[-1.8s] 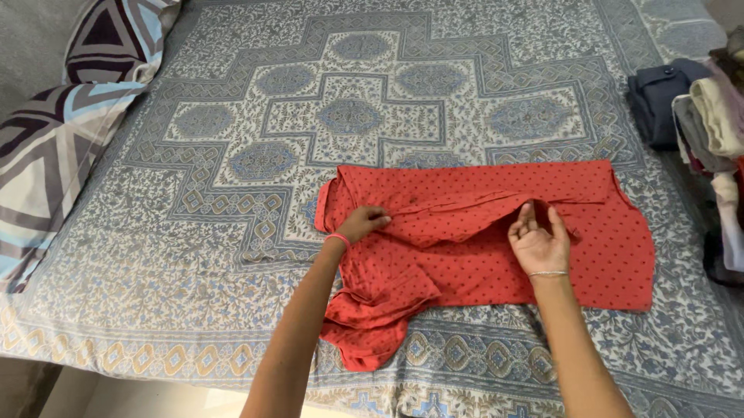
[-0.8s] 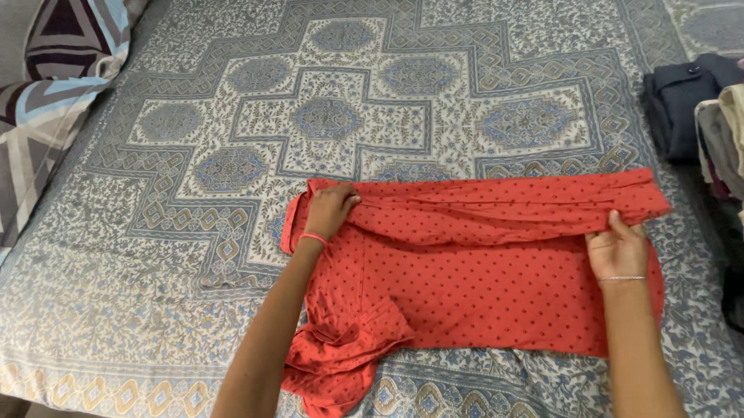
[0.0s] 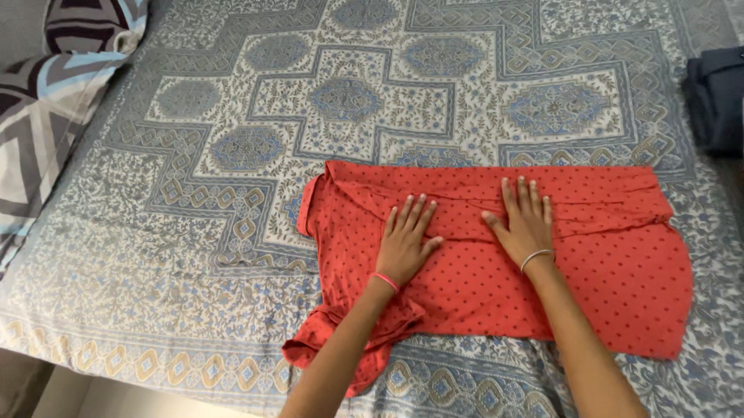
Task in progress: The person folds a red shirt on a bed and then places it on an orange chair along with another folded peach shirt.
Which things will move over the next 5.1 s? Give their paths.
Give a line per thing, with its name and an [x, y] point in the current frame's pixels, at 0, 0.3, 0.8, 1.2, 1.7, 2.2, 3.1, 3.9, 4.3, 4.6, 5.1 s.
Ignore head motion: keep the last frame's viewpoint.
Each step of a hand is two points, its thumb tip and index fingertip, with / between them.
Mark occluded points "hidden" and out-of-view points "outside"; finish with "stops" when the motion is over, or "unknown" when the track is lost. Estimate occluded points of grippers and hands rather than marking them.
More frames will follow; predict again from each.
red dotted shirt: [494, 255] [484, 244] [484, 264] [483, 239] [476, 219] [476, 219] [469, 232] [460, 228] [475, 225] [461, 216] [467, 220]
left hand: [442, 236]/[432, 199] [437, 275]/[434, 244] [431, 344]/[427, 324] [425, 290]/[422, 285] [425, 219]/[423, 215] [430, 217]/[424, 215] [389, 232]/[386, 227] [337, 234]/[334, 229] [395, 229]/[393, 205] [408, 224]/[403, 194] [415, 231]/[409, 200]
right hand: [486, 213]/[507, 178] [531, 266]/[554, 219] [613, 345]/[604, 316] [664, 281]/[663, 271] [640, 230]/[650, 230] [579, 224]/[606, 200] [410, 252]/[418, 208] [394, 234]/[402, 207] [419, 209]/[414, 203] [450, 114]/[446, 117] [448, 74]/[441, 67]

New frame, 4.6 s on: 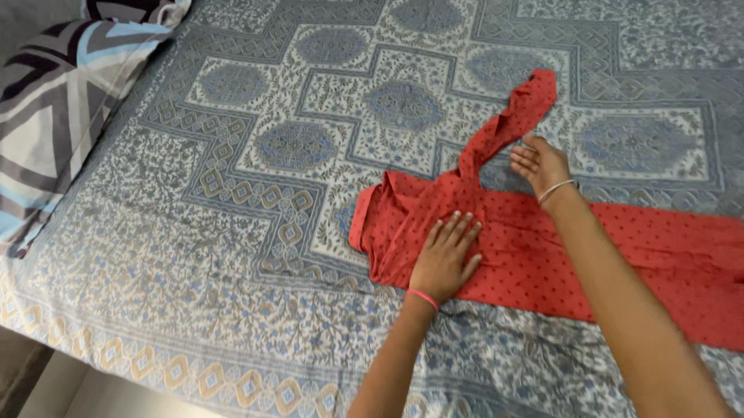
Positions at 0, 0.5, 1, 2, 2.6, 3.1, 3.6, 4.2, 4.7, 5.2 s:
red dotted shirt: [546, 255] [546, 258] [553, 259] [562, 260] [562, 259] [557, 255] [580, 267] [549, 271] [532, 294] [587, 281]
left hand: [480, 254]/[477, 221] [488, 264]/[484, 228] [488, 267]/[482, 225] [471, 291]/[470, 272] [428, 265]/[433, 258] [514, 260]/[511, 226] [398, 235]/[386, 211] [387, 229]/[403, 223] [441, 234]/[425, 195] [532, 253]/[514, 217]
right hand: [531, 136]/[522, 138] [536, 93]/[527, 84] [481, 127]/[497, 116] [740, 242]/[701, 219] [699, 244]/[679, 234] outside [605, 241]/[621, 216] [421, 231]/[429, 206] [492, 213]/[450, 188] [669, 260]/[625, 238]

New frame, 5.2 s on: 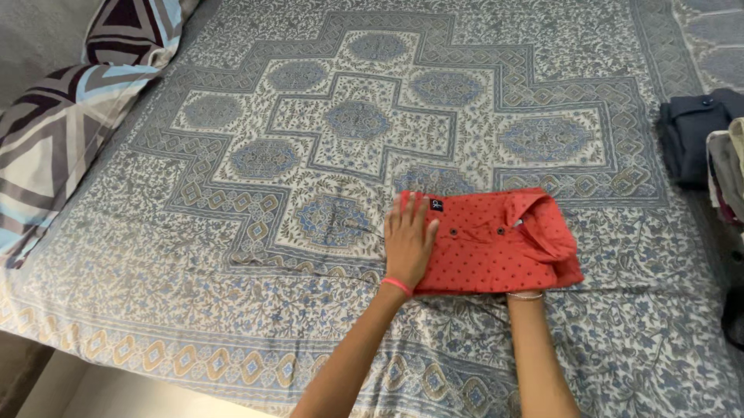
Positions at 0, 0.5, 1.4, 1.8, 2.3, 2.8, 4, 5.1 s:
left hand: [437, 218]/[425, 194] [453, 244]/[439, 221] [429, 202]/[421, 190] [450, 245]/[440, 220] [557, 247]/[537, 253] [553, 237]/[547, 237] [555, 245]/[553, 238] [548, 254]/[531, 214]
right hand: [551, 221]/[519, 208] [575, 211]/[544, 190] [607, 225]/[566, 204] [603, 215]/[603, 209] [595, 237]/[602, 232] [577, 248]/[571, 241] [578, 255]/[575, 249] [572, 219]/[580, 208]

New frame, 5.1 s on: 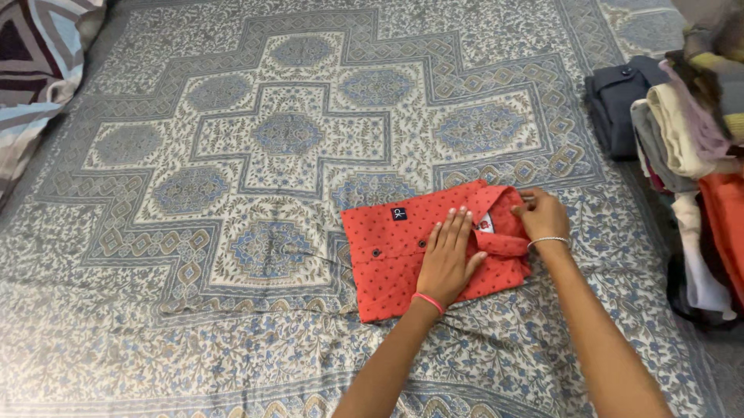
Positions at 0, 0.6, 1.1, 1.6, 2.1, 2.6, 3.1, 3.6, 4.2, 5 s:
red dotted shirt: [432, 248] [442, 245] [429, 257] [436, 251] [440, 248] [442, 223] [451, 189] [438, 278] [437, 270] [507, 136]
left hand: [486, 253]/[467, 213] [378, 231]/[359, 209] [379, 273]/[352, 243] [383, 278]/[375, 260] [413, 206]/[406, 190] [417, 152]/[414, 160] [379, 224]/[380, 225] [368, 296]/[358, 274] [402, 285]/[387, 265] [452, 155]/[453, 142]
right hand: [513, 210]/[520, 197] [392, 246]/[403, 215] [408, 281]/[421, 244] [443, 284]/[434, 275] [453, 289]/[449, 278] [484, 247]/[480, 245] [513, 220]/[516, 215] [507, 295]/[523, 277] [464, 289]/[491, 258] [559, 134]/[557, 126]

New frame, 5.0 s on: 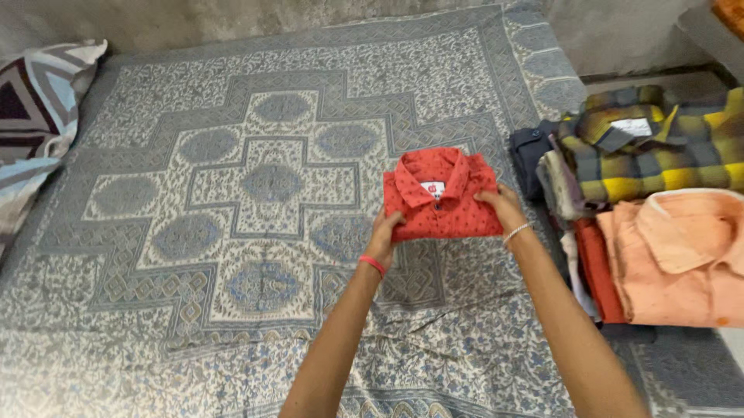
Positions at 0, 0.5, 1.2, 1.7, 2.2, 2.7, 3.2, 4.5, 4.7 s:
red dotted shirt: [442, 199] [548, 215] [665, 238] [696, 192] [678, 153] [694, 148] [716, 127] [718, 121] [710, 130]
left hand: [403, 216]/[403, 204] [505, 225]/[495, 201] [620, 243]/[606, 217] [656, 206]/[643, 183] [650, 172]/[623, 142] [663, 162]/[641, 133] outside/[737, 51] [737, 146]/[715, 96] [703, 175]/[711, 114]
right hand: [478, 196]/[477, 189] [619, 214]/[618, 200] outside outside outside outside outside outside [694, 164]/[714, 108]

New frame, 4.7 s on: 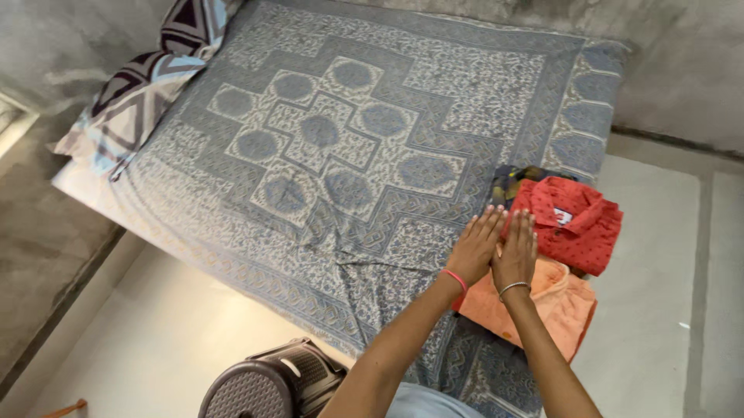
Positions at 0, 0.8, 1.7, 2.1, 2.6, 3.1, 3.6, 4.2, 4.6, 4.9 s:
folded peach shirt: [535, 304] [535, 304] [530, 308] [529, 311] [446, 282] [256, 366] outside outside outside outside
left hand: [487, 247]/[503, 213] [440, 317]/[436, 288] [472, 299]/[455, 282] [479, 299]/[484, 288] [399, 278]/[401, 269] [198, 392]/[209, 367] outside outside outside outside
right hand: [494, 239]/[519, 211] [510, 327]/[539, 315] [564, 331]/[568, 327] [569, 330]/[568, 323] [492, 279]/[492, 277] [295, 310]/[296, 304] outside outside outside outside

